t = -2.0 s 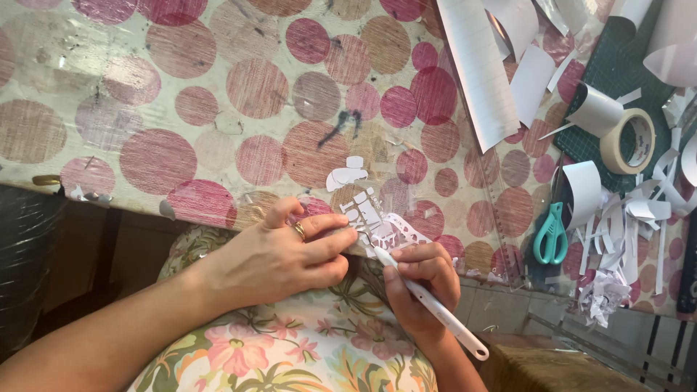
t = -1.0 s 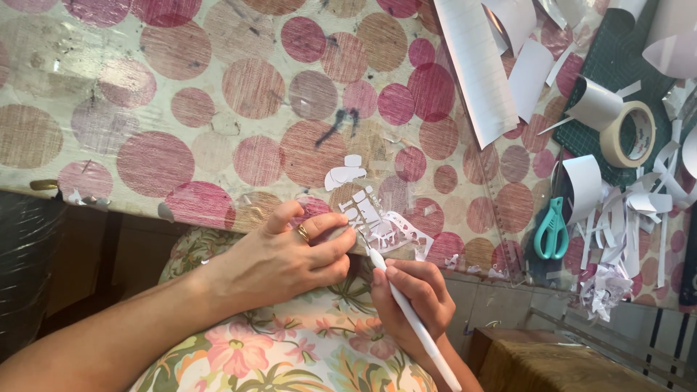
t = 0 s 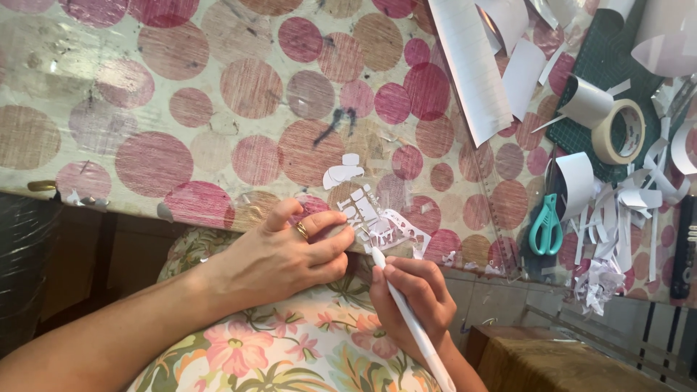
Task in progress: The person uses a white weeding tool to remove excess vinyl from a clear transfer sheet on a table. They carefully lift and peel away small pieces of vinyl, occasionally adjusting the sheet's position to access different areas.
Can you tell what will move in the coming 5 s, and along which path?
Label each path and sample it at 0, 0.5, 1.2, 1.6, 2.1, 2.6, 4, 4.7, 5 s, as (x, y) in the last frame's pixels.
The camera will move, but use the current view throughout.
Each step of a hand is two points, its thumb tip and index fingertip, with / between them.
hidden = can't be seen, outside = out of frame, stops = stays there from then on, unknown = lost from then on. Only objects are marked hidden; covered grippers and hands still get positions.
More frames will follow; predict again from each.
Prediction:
white weeding tool: (412, 320) (398, 322) (399, 324) (402, 321) (398, 335) (419, 338) (448, 244) stops
white excess vinyl scrap: (400, 231) (400, 231) (400, 231) (401, 232) (400, 233) (399, 234) (386, 221) stops
left hand: (323, 263)/(337, 262) (324, 261)/(338, 262) (323, 264)/(337, 262) (324, 266)/(336, 264) (328, 272)/(334, 263) (336, 258)/(339, 255) (320, 261)/(326, 264) stops
right hand: (376, 272)/(386, 274) (369, 275)/(378, 278) (369, 275)/(379, 278) (372, 277)/(381, 280) (366, 289)/(376, 290) (386, 292)/(400, 296) (404, 237)/(411, 237) (400, 238)/(408, 238) (407, 239)/(412, 237)

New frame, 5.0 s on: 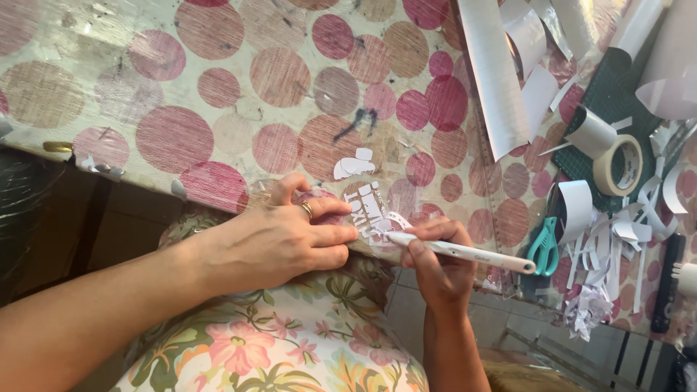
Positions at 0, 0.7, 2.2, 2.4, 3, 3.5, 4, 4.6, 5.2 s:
white weeding tool: (457, 250) (456, 248) (488, 260) (495, 262) (503, 258) (495, 310) (377, 318) (372, 301) (418, 273)
white excess vinyl scrap: (396, 223) (394, 224) (403, 240) stops
left hand: (327, 254)/(333, 259) (328, 254)/(334, 258) (326, 251)/(330, 256) (325, 252)/(330, 256) (326, 251)/(330, 254) (329, 254)/(332, 257) (341, 250)/(336, 251) (339, 255)/(336, 252) (341, 267)/(338, 250)
right hand: (416, 243)/(420, 242) (413, 239)/(422, 239) (447, 255)/(453, 254) (455, 257)/(461, 256) (466, 251)/(474, 252) (454, 261)/(452, 270) (355, 277)/(367, 266) (352, 265)/(362, 256) (382, 257)/(384, 267)

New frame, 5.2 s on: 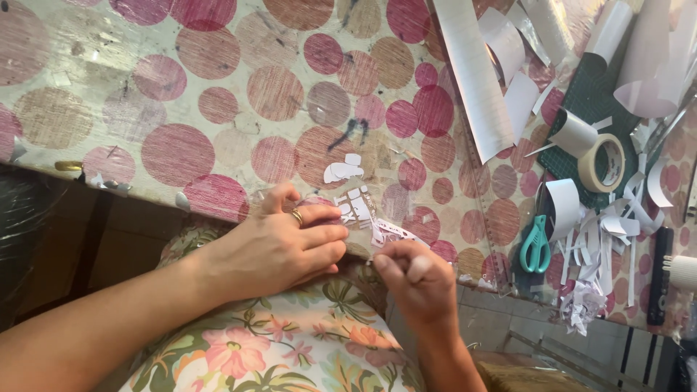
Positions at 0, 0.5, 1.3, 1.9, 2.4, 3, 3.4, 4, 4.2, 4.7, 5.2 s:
white weeding tool: (414, 270) (409, 258) (376, 188) (378, 187) (375, 187) (406, 169) (433, 232) (395, 236) (397, 236) (399, 232) (401, 231)
white excess vinyl scrap: (395, 233) (391, 229) (382, 223) (382, 222) (381, 220) (395, 240) (397, 237) (377, 234) (396, 232) (380, 225) (381, 225)
left hand: (340, 266)/(336, 251) (315, 265)/(343, 262) (309, 258)/(330, 258) (318, 258)/(337, 249) (321, 254)/(342, 242) (323, 253)/(347, 233) (320, 268)/(359, 261) (344, 231)/(352, 231) (362, 231)/(370, 203) (354, 231)/(364, 205) (354, 233)/(365, 201)
right hand: (378, 257)/(381, 266) (381, 254)/(387, 252) (371, 231)/(380, 196) (370, 228)/(377, 190) (367, 225)/(379, 191) (371, 220)/(392, 186) (392, 249)/(407, 227) (382, 235)/(388, 230) (387, 236)/(390, 232) (393, 232)/(394, 228) (395, 232)/(398, 227)

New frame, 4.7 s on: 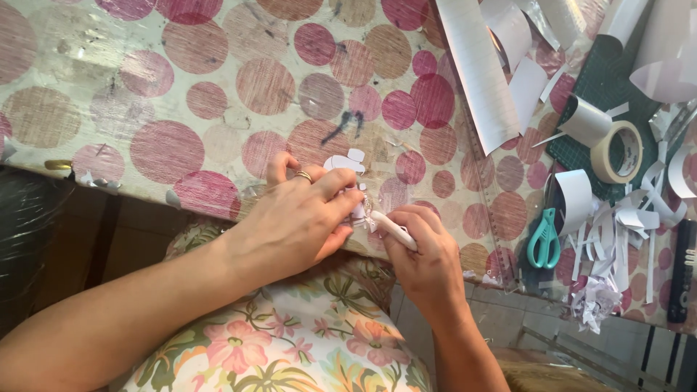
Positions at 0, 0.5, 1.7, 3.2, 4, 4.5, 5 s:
white weeding tool: (392, 229) (394, 228) (435, 218) (604, 238) (670, 334) (588, 303) (462, 207)
clear transfer sheet with white vinyl decal: (346, 195) (347, 196) (347, 197) (288, 180) (345, 196) stops
white excess vinyl scrap: (372, 222) (373, 222) (413, 225) (577, 234) (616, 305) stops
left hand: (345, 228)/(355, 201) (346, 230)/(357, 197) (344, 232)/(356, 197) (271, 209)/(287, 186) (326, 218)/(339, 200) stops
right hand: (386, 230)/(387, 225) (388, 229)/(391, 224) (417, 216)/(418, 206) (573, 237)/(587, 238) (649, 312)/(661, 315) (598, 281)/(575, 274) (399, 205)/(406, 194)

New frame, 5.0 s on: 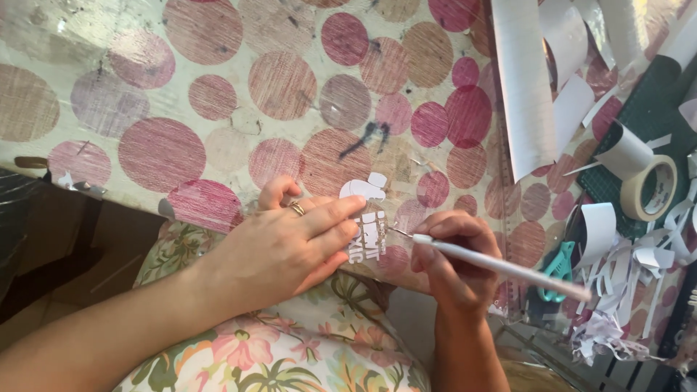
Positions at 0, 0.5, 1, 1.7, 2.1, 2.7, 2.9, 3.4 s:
white weeding tool: (495, 265) (490, 259) (520, 326) outside outside outside (477, 385) (480, 380)
left hand: (346, 253)/(353, 233) (340, 252)/(353, 230) (341, 253)/(345, 247) (349, 335)/(355, 325) (354, 340)/(357, 328) (311, 319)/(312, 308) (271, 294)/(281, 284) (243, 278)/(263, 265)
right hand: (424, 249)/(434, 238) (428, 240)/(437, 237) (461, 293)/(473, 287) (381, 356)/(399, 355) (384, 364)/(404, 359) (422, 367)/(441, 357) (429, 356)/(449, 346) (434, 348)/(453, 339)

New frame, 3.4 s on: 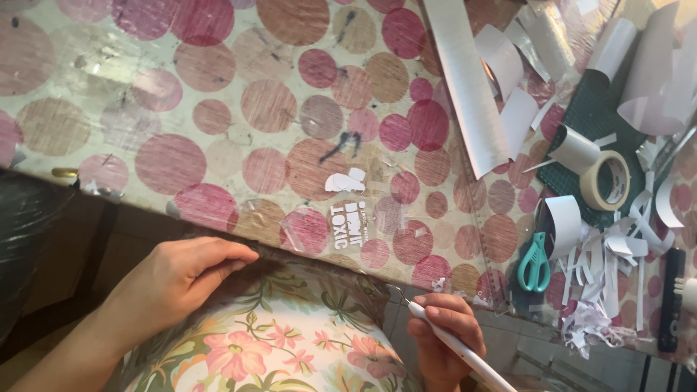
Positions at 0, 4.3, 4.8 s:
white weeding tool: (457, 347) outside (603, 369)
white excess vinyl scrap: (601, 333) (591, 367) (488, 309)
right hand: (414, 323)/(431, 313) outside/(617, 390) (530, 332)/(514, 320)

